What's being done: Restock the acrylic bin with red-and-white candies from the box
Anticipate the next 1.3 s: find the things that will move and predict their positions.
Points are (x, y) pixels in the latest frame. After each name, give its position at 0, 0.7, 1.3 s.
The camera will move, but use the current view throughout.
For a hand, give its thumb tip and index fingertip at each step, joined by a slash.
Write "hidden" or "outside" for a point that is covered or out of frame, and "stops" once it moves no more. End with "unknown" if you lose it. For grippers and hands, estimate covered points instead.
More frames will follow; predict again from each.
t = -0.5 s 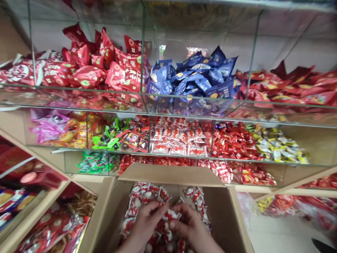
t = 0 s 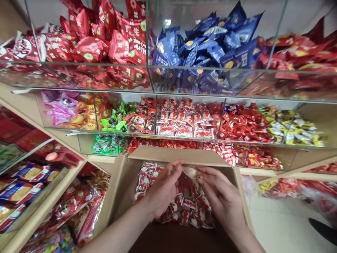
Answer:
red-and-white wrapped candy: (189, 172) (185, 173) (181, 181)
left hand: (181, 167)/(186, 163) (185, 172)/(182, 156) (186, 183)/(183, 179)
right hand: (201, 183)/(196, 179) (198, 176)/(198, 178) (188, 185)/(189, 187)

